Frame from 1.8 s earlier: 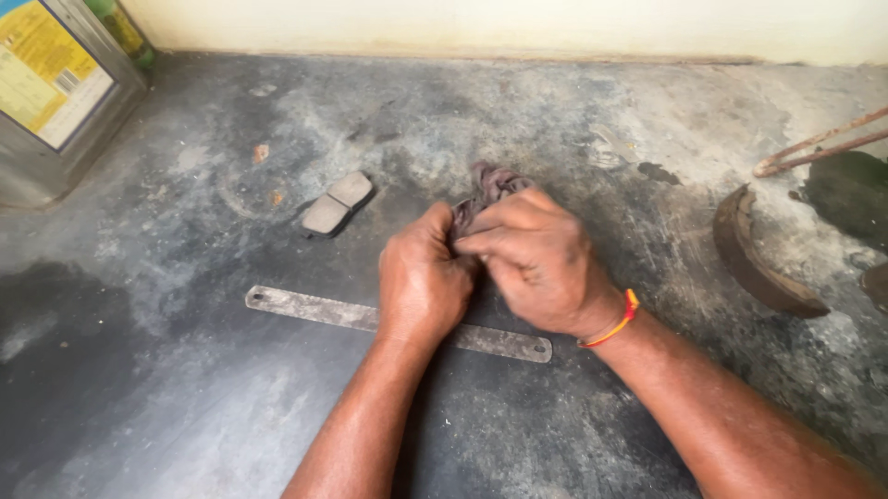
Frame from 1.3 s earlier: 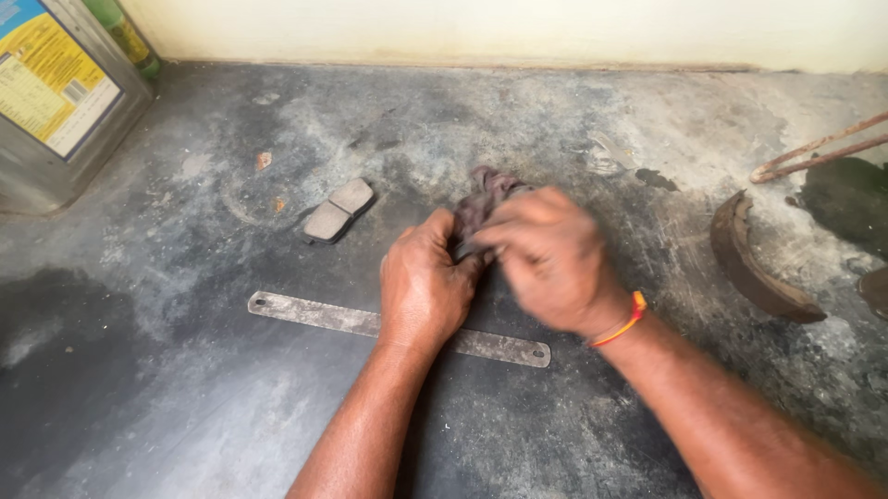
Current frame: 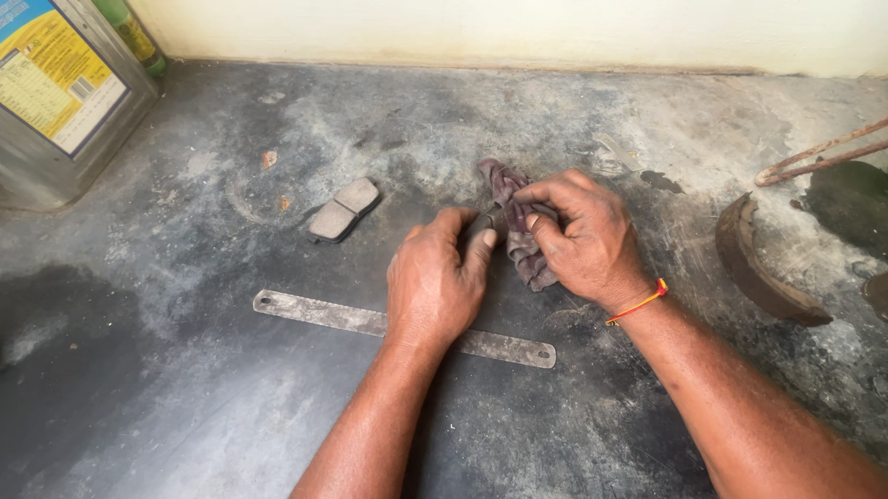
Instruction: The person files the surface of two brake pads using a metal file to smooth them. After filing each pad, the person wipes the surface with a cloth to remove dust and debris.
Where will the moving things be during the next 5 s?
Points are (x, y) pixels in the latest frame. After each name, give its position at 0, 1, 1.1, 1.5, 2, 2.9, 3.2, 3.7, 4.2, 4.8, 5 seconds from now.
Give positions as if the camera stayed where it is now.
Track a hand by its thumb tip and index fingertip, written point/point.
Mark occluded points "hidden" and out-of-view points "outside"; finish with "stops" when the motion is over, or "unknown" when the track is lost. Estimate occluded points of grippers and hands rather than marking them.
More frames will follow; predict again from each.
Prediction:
grey-purple cloth rag: (519, 225) (573, 176) (502, 215) (499, 213) (471, 228) (519, 197) (495, 222) (515, 199) (510, 221) (526, 210) (500, 224)
brake pad: (484, 229) (484, 241) (472, 250) (475, 248) (482, 242) (495, 231) (492, 231) (488, 231) hidden hidden hidden
left hand: (490, 236)/(474, 221) (456, 219)/(460, 212) (457, 217)/(458, 215) (460, 218)/(459, 216) (449, 222)/(456, 221) (521, 260)/(474, 205) (518, 241)/(474, 236) (513, 236)/(474, 231) (497, 215)/(477, 233) (496, 215)/(481, 231) (488, 209)/(470, 217)
right hand: (534, 214)/(523, 196) (599, 185)/(580, 162) (527, 241)/(501, 225) (517, 233)/(514, 227) (493, 263)/(478, 232) (544, 206)/(532, 199) (541, 226)/(509, 206) (555, 206)/(537, 193) (538, 230)/(503, 200) (559, 216)/(527, 186) (532, 236)/(490, 196)

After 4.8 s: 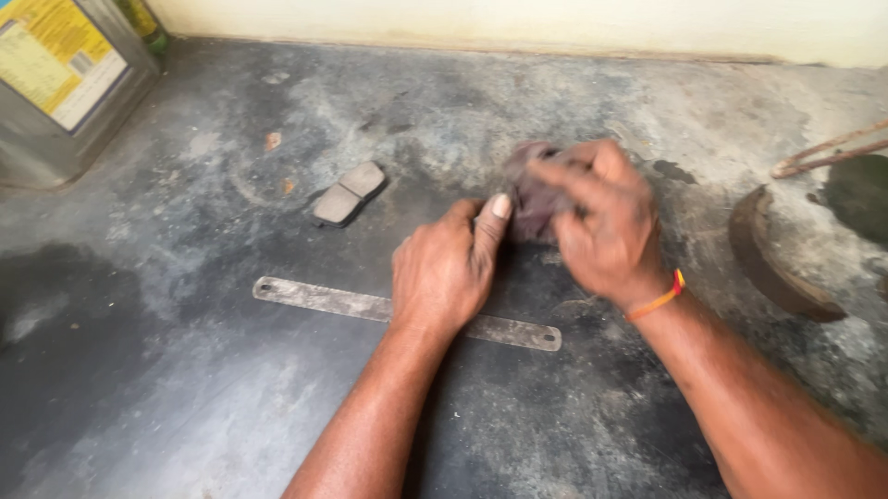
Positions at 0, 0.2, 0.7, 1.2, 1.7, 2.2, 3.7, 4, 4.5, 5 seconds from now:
grey-purple cloth rag: (536, 194) (509, 208) (518, 197) (529, 203) (530, 201) (528, 200) (524, 204) (518, 228) (523, 221) (530, 205)
left hand: (506, 198)/(488, 215) (498, 191)/(477, 201) (504, 197)/(485, 203) (503, 196)/(479, 206) (501, 192)/(478, 213) (503, 200)/(481, 214) (506, 195)/(480, 219) (506, 194)/(485, 217) (503, 199)/(483, 227) (500, 195)/(480, 225)
right hand: (570, 201)/(537, 169) (541, 221)/(499, 178) (560, 204)/(517, 159) (543, 213)/(534, 166) (519, 206)/(537, 163) (515, 211)/(532, 163) (551, 207)/(523, 167) (524, 239)/(501, 169) (535, 220)/(506, 159) (546, 208)/(534, 157)

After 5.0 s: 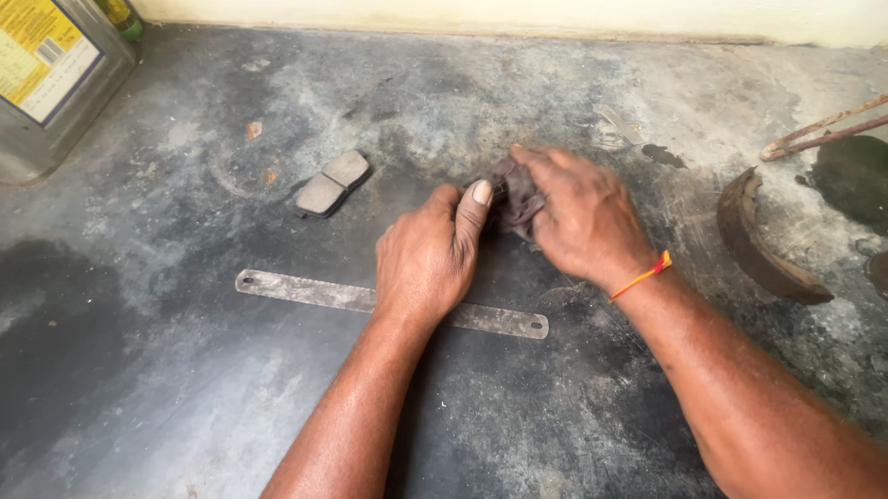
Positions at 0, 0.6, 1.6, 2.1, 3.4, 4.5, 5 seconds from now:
grey-purple cloth rag: (518, 197) (505, 226) (534, 175) (505, 221) (541, 218) (516, 180) (530, 184)
brake pad: (495, 202) (473, 211) (473, 187) (480, 180) (511, 212) (496, 221) (517, 233)
left hand: (485, 187)/(467, 218) (472, 180)/(457, 194) (455, 181)/(469, 197) (461, 179)/(476, 214) (531, 234)/(501, 229) (501, 209)/(493, 233) (514, 220)/(500, 244)
right hand: (533, 199)/(521, 148) (519, 220)/(512, 203) (592, 173)/(511, 163) (490, 218)/(509, 162) (538, 165)/(514, 148) (508, 205)/(506, 132) (552, 140)/(522, 153)

